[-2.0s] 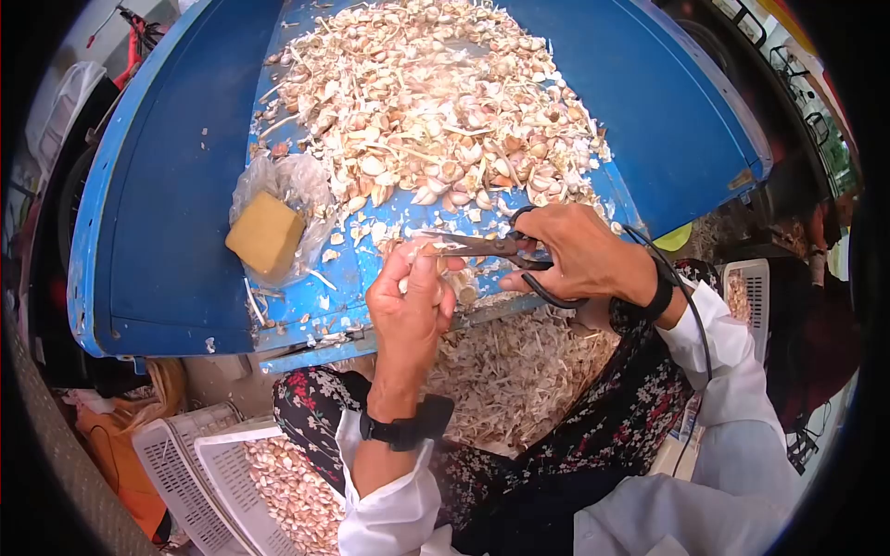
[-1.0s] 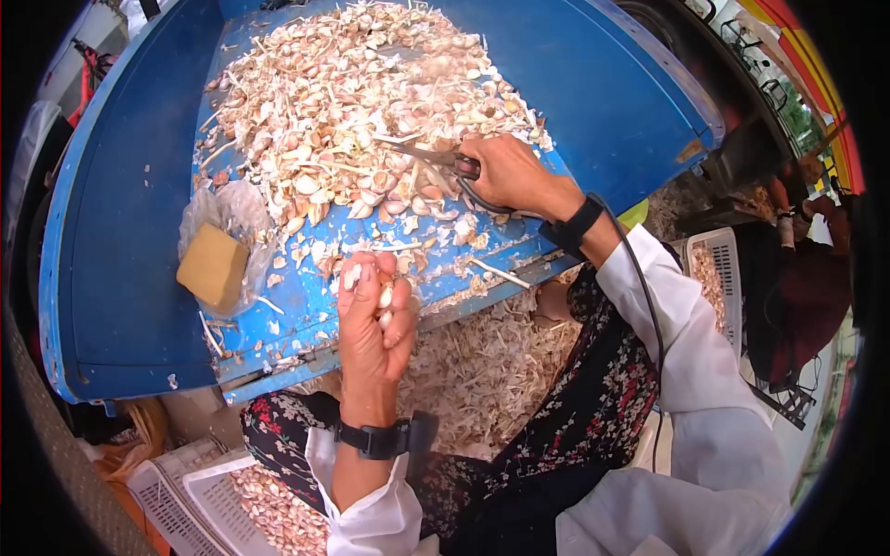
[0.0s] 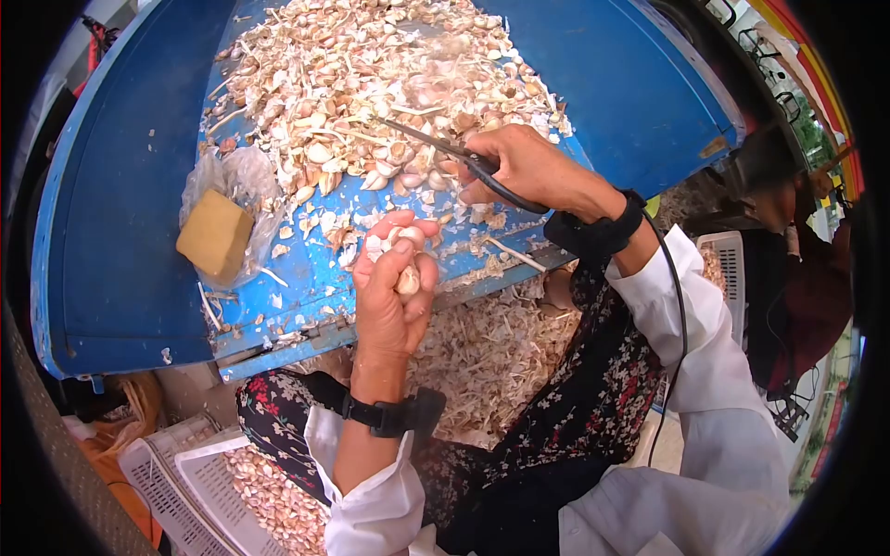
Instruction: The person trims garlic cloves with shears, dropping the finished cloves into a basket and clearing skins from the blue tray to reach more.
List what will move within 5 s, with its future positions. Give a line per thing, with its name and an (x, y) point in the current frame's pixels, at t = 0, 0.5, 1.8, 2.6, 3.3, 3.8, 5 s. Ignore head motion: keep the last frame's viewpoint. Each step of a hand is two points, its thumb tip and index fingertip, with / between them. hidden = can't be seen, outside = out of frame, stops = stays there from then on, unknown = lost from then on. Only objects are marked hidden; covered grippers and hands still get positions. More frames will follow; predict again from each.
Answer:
black metal shears: (466, 157) (460, 134) (457, 224) (428, 185) (401, 229) (489, 129) (434, 238)
handful of garlic cloves: (400, 259) (393, 273) (377, 260) (408, 262) (394, 267) (201, 472) hidden
left hand: (398, 229)/(411, 212) (359, 229)/(388, 235) (381, 226)/(373, 213) (438, 245)/(430, 236) (388, 235)/(403, 230) (165, 418)/(166, 382) (411, 255)/(432, 274)
right hand: (470, 195)/(478, 174) (466, 152)/(479, 143) (458, 259)/(498, 227) (442, 233)/(446, 219) (412, 249)/(425, 229) (492, 148)/(504, 140) (434, 263)/(449, 246)

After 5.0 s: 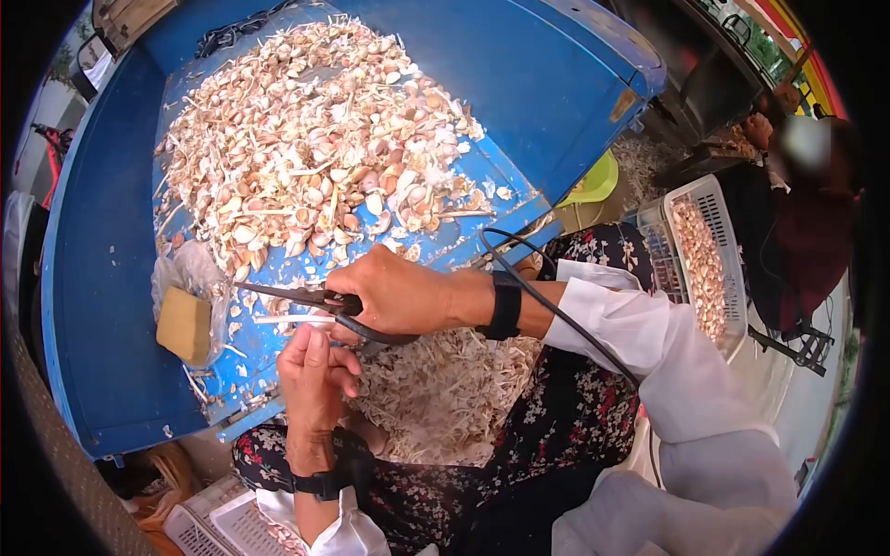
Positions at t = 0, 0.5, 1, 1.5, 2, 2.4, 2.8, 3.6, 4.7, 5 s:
black metal shears: (331, 300) (374, 255) (431, 187) (377, 207) (375, 266) (397, 238) (383, 206) (357, 210) (354, 267) (360, 273)
handful of garlic cloves: hidden hidden hidden (347, 308) (310, 309) (312, 306) (323, 322) (321, 316) (311, 322) (311, 326)
dry white garlic stem: (289, 320) (336, 271) stops
left hand: (312, 321)/(340, 331) (253, 298)/(264, 291) (304, 302)/(321, 303) (369, 290)/(354, 267) (317, 293)/(331, 279) (315, 302)/(318, 279) (315, 297)/(333, 301) (310, 281)/(320, 269) (279, 289)/(295, 283) (279, 293)/(299, 286)
right hand: (334, 323)/(349, 302) (387, 265)/(403, 255) (438, 195)/(455, 191) (374, 251)/(394, 230) (386, 302)/(413, 254) (397, 263)/(426, 240) (399, 210)/(398, 206) (368, 214)/(378, 207) (362, 298)/(384, 251) (364, 303)/(393, 267)

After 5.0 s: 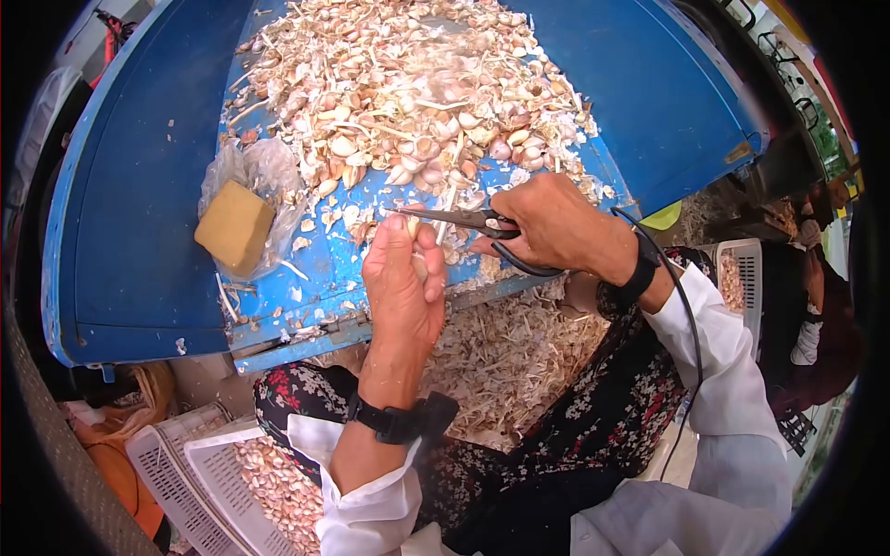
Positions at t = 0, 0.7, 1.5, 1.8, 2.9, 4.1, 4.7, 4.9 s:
black metal shears: (484, 221) (846, 248) (527, 138) (508, 134) (483, 183) (524, 208) (827, 173) (794, 182)
handful of garlic cloves: (417, 261) (439, 285) (472, 247) (457, 226) (461, 259) (478, 254) (487, 255) (485, 243)
single garlic clove: hidden hidden hidden hidden (480, 220) (511, 231) (795, 145) hidden
left hand: (393, 215)/(416, 214) (438, 235)/(446, 215) (499, 222)/(505, 217) (492, 197)/(492, 193) (438, 205)/(454, 211) (519, 230)/(517, 235) (521, 235)/(513, 239) (506, 217)/(504, 228)
right hand: (482, 252)/(517, 225) (814, 231)/(818, 228) (544, 156)/(551, 149) (511, 156)/(525, 144) (481, 222)/(498, 195) (534, 218)/(542, 201) (798, 147)/(790, 143) (776, 164)/(779, 157)

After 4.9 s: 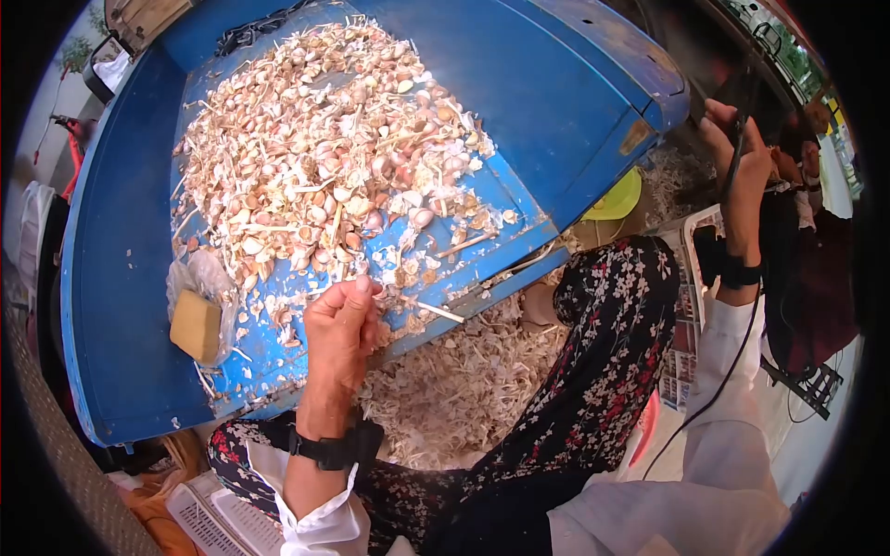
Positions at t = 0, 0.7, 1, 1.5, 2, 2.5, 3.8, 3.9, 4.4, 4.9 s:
black metal shears: (740, 132) (373, 190) (355, 254) (387, 283) (367, 309) (335, 217) (322, 236) (322, 231) (302, 252) (315, 271)
handful of garlic cloves: (357, 316) (334, 332) (315, 322) (306, 323) (293, 327) (311, 329) (314, 324) (313, 325) (314, 331) (307, 325)
left hand: (371, 288)/(377, 295) (345, 304)/(351, 291) (324, 301)/(329, 285) (310, 306)/(321, 284) (269, 314)/(280, 283) (290, 304)/(304, 296) (290, 299)/(305, 296) (288, 297)/(303, 294) (297, 293)/(322, 286) (308, 294)/(323, 285)
right hand: (708, 117)/(712, 105) (358, 245)/(370, 226) (355, 299)/(370, 262) (393, 310)/(420, 276) (354, 342)/(405, 336) (349, 227)/(359, 220) (332, 249)/(343, 237) (328, 255)/(340, 236) (305, 281)/(318, 264) (315, 300)/(329, 281)

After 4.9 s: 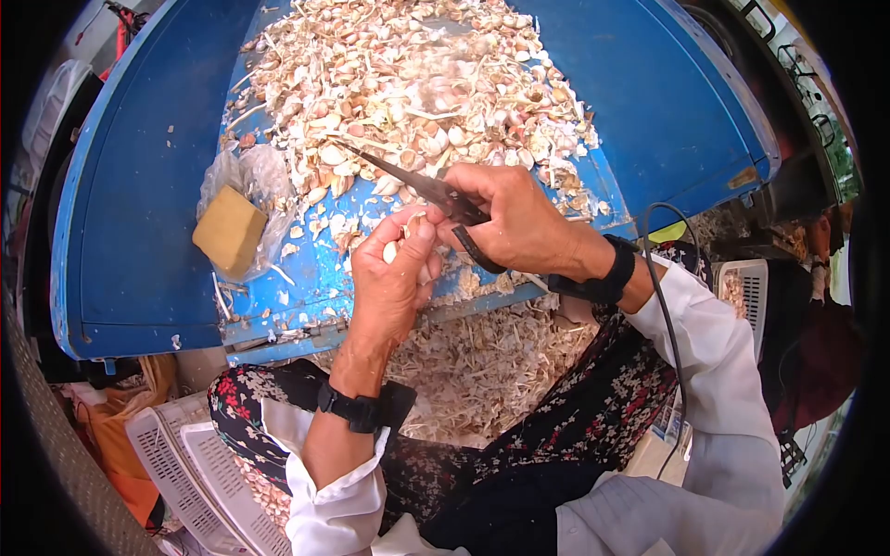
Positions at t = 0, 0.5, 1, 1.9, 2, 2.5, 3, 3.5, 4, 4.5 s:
black metal shears: (445, 196) (474, 219) (480, 191) (304, 183) (283, 230) (325, 283) (319, 281) (295, 294) (365, 300) (282, 206)
handful of garlic cloves: (405, 254) (381, 268) (191, 409) hidden hidden hidden hidden hidden hidden hidden
handful of garlic cloves: hidden hidden hidden hidden hidden (333, 303) (341, 304) (296, 313) (291, 301) (286, 324)
left hand: (425, 220)/(434, 216) (412, 239)/(420, 253) (168, 389)/(172, 334) (193, 421)/(182, 397) (263, 365)/(246, 322) (332, 311)/(335, 284) (333, 307)/(347, 291) (291, 293)/(303, 281) (277, 306)/(291, 282) (256, 304)/(275, 300)
right hand: (438, 227)/(454, 211) (487, 248)/(516, 212) (471, 243)/(484, 224) (318, 225)/(326, 200) (304, 280)/(314, 250) (339, 309)/(347, 288) (346, 320)/(350, 298) (309, 336)/(327, 296) (366, 341)/(411, 306) (310, 202)/(307, 191)

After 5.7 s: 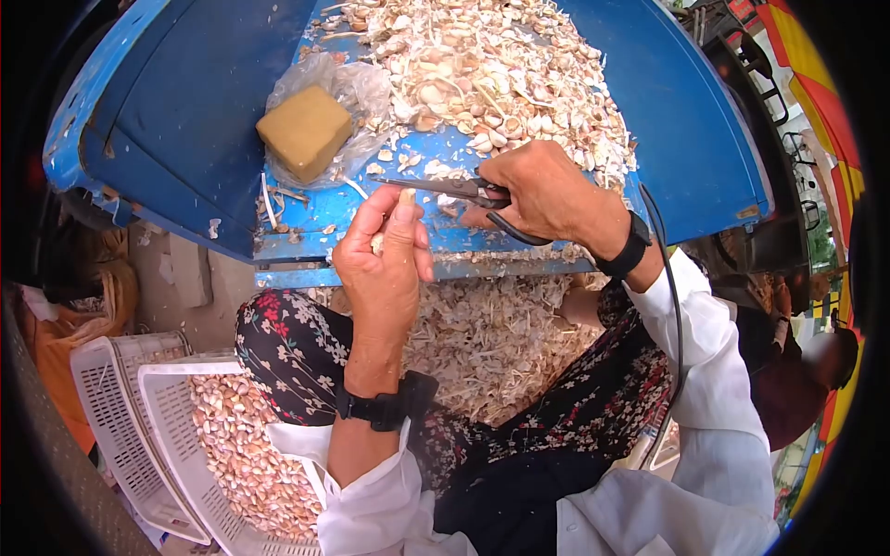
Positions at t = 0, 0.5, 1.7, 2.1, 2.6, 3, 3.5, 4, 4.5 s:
black metal shears: (476, 190) (457, 185) (432, 93) (437, 105) (459, 98) (466, 124) (454, 174) (436, 193) (420, 98)
handful of garlic cloves: (385, 236) (356, 233) (402, 236) (385, 211) (409, 200) (386, 202) (380, 223) (348, 226) (378, 222)
dry white garlic stem: hidden hidden hidden hidden hidden hidden (401, 156) (401, 204) hidden
left hand: (408, 202)/(408, 188) (375, 195)/(376, 179) (379, 189)/(409, 211) (395, 169)/(406, 167) (394, 166)/(418, 155) (356, 175)/(384, 165) (404, 183)/(410, 176) (323, 194)/(336, 185) (362, 167)/(375, 161)
right hand: (470, 223)/(516, 190) (447, 227)/(491, 184) (434, 111)/(439, 107) (429, 137)/(437, 124) (432, 168)/(433, 150) (440, 174)/(447, 157) (426, 215)/(441, 186) (421, 225)/(438, 211) (427, 110)/(437, 110)

